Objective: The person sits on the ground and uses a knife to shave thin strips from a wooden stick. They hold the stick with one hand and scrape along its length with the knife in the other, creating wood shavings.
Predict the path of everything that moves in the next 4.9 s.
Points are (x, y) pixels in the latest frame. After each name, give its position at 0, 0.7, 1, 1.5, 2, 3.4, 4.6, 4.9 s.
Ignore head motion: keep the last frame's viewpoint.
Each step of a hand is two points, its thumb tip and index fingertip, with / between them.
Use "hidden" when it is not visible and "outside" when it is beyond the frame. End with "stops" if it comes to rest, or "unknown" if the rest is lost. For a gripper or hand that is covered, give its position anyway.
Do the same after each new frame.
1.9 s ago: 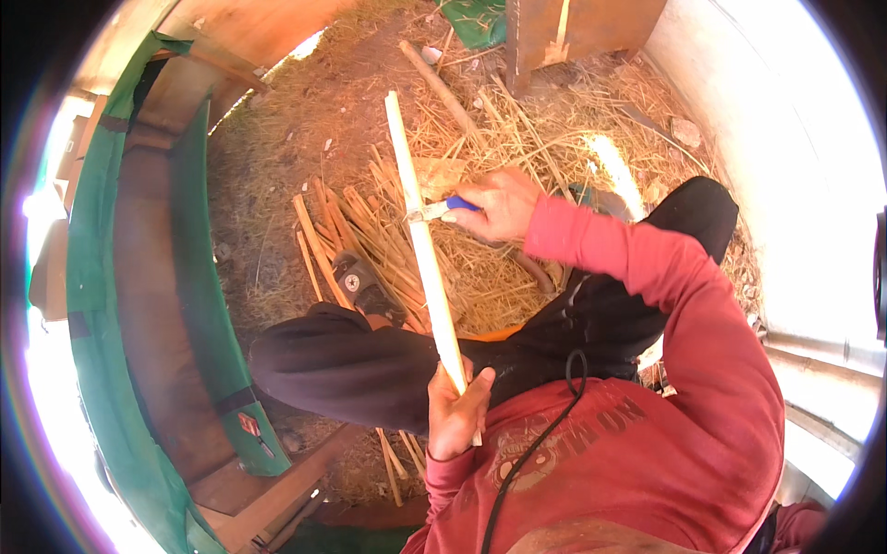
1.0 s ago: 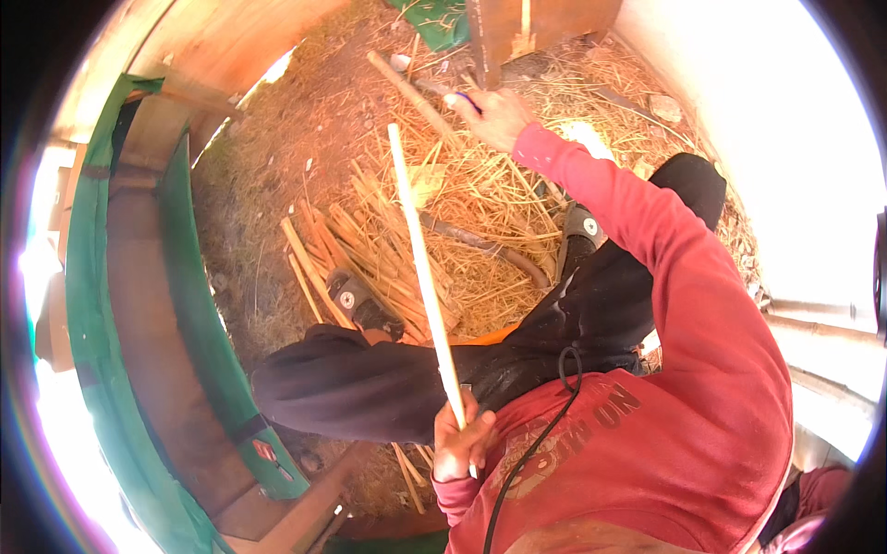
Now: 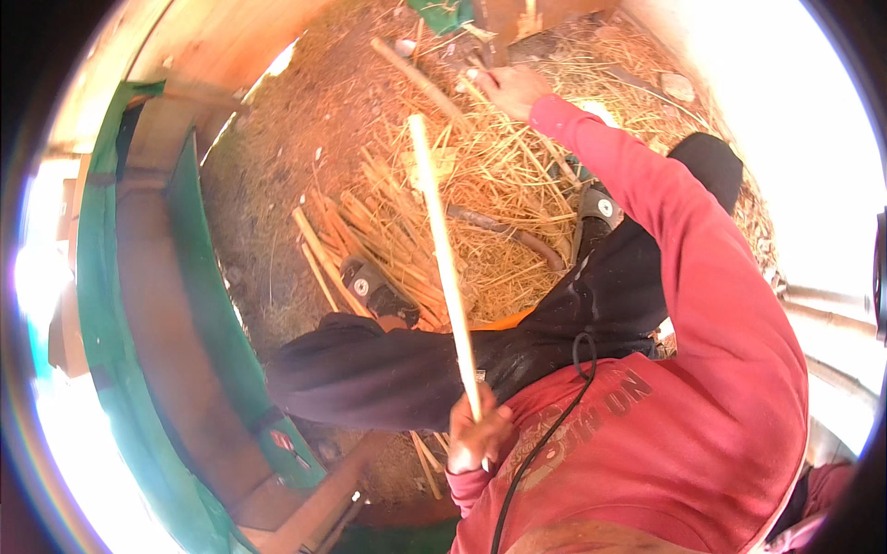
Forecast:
long pale wooden stick: (452, 291) (443, 294) (432, 295) (415, 275) (419, 286) (440, 280) (467, 294) (423, 293)
blue-handled knife: (484, 75) (442, 185) (480, 78) (444, 224) (437, 214) (458, 107) (454, 113) (465, 99)
left hand: (510, 411)/(488, 414) (507, 402)/(487, 405) (503, 407)/(484, 414) (494, 377)/(479, 388) (505, 386)/(488, 397) (516, 404)/(492, 411) (522, 419)/(501, 423) (501, 389)/(486, 395)
right hand: (464, 82)/(486, 96) (432, 185)/(449, 178) (462, 76)/(483, 103) (445, 244)/(449, 217) (432, 207)/(453, 194) (436, 110)/(455, 127) (439, 113)/(459, 129) (449, 105)/(469, 112)

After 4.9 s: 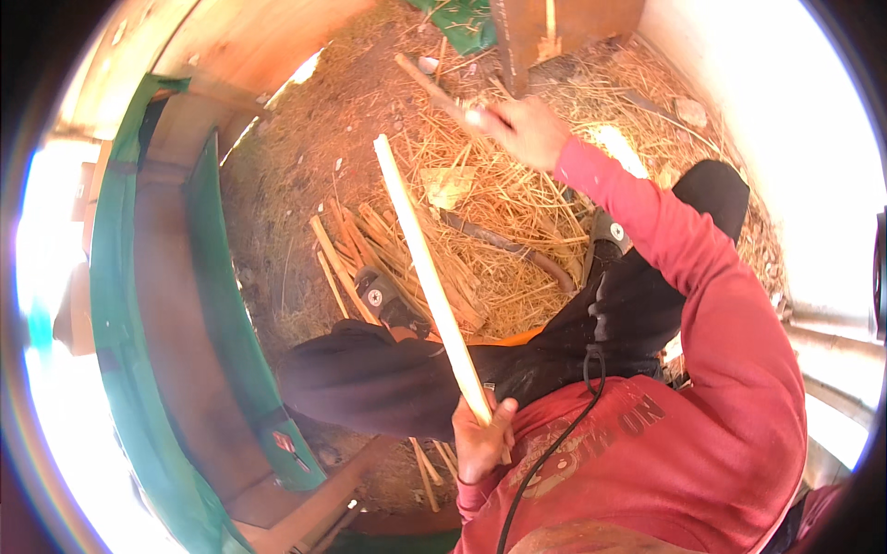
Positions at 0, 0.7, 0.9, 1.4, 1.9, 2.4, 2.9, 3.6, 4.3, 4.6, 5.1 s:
long pale wooden stick: (438, 302) (399, 173) (390, 194) (416, 246) (429, 261) (406, 277) (407, 274) (377, 270) (393, 318) (409, 315) (408, 273)
blue-handled knife: (489, 116) (520, 180) (482, 165) (455, 265) (454, 253) (483, 138) (437, 289) (413, 282) (406, 284) (416, 282) (471, 112)
left hand: (509, 399)/(493, 404) (475, 328)/(475, 323) (466, 323)/(470, 321) (436, 312)/(467, 326) (432, 298)/(452, 309) (427, 319)/(444, 332) (462, 344)/(449, 342) (444, 350)/(431, 341) (422, 351)/(418, 328) (433, 345)/(433, 315) (455, 370)/(445, 362)
right hand: (473, 121)/(492, 129) (525, 193)/(528, 177) (483, 179)/(487, 167) (460, 274)/(460, 257) (460, 257)/(457, 247) (485, 146)/(490, 144) (442, 298)/(446, 277) (412, 291)/(430, 270) (404, 294)/(409, 271) (419, 300)/(427, 277) (464, 145)/(474, 137)

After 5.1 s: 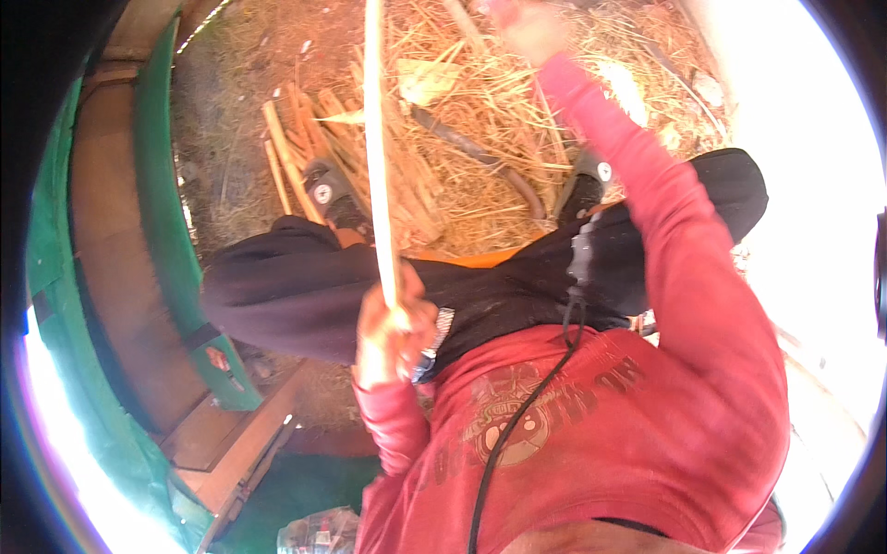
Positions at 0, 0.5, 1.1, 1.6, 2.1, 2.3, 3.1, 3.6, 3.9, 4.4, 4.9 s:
long pale wooden stick: (377, 173) (352, 172) (400, 192) (404, 199) (329, 189) (368, 205) (380, 209) (339, 207) (383, 217) (337, 214) (348, 217)
blue-handled knife: (492, 7) (388, 192) (488, 13) (418, 64) (379, 229) (409, 73) (442, 40) (387, 221) (409, 67) (384, 226) (394, 203)
left hand: (420, 300)/(408, 288) (406, 308)/(390, 294) (443, 343)/(429, 332) (437, 348)/(431, 339) (403, 332)/(386, 322) (425, 345)/(413, 339) (433, 357)/(425, 352) (408, 336)/(401, 328) (443, 360)/(429, 355) (412, 351)/(399, 343) (418, 356)/(406, 351)
right hand: (474, 39)/(485, 35) (387, 212)/(404, 189) (469, 14)/(484, 38) (405, 83)/(427, 89) (375, 250)/(407, 217) (392, 102)/(431, 105) (417, 59)/(445, 86) (382, 234)/(421, 208) (397, 81)/(426, 105) (385, 244)/(421, 216) (387, 223)/(423, 194)

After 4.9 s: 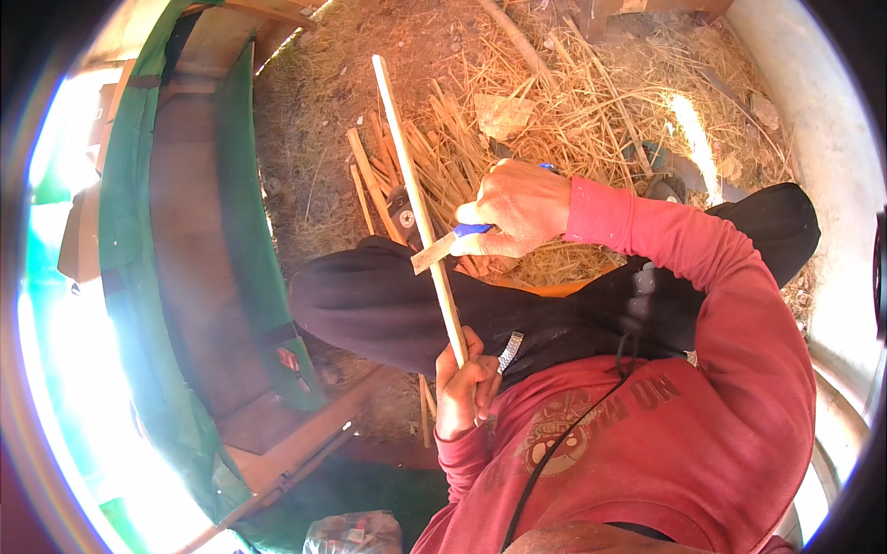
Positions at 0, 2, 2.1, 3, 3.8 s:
long pale wooden stick: (428, 240) (427, 228) (426, 226) (468, 246) (443, 247)
blue-handled knife: (470, 230) (455, 199) (456, 211) (474, 150) (514, 73)
left hand: (482, 368)/(472, 362) (478, 364)/(461, 350) (476, 362)/(460, 347) (498, 381)/(491, 371) (489, 379)/(479, 373)
right hand: (463, 247)/(496, 222) (452, 212)/(485, 200) (453, 230)/(481, 212) (468, 164)/(499, 160) (497, 75)/(517, 92)

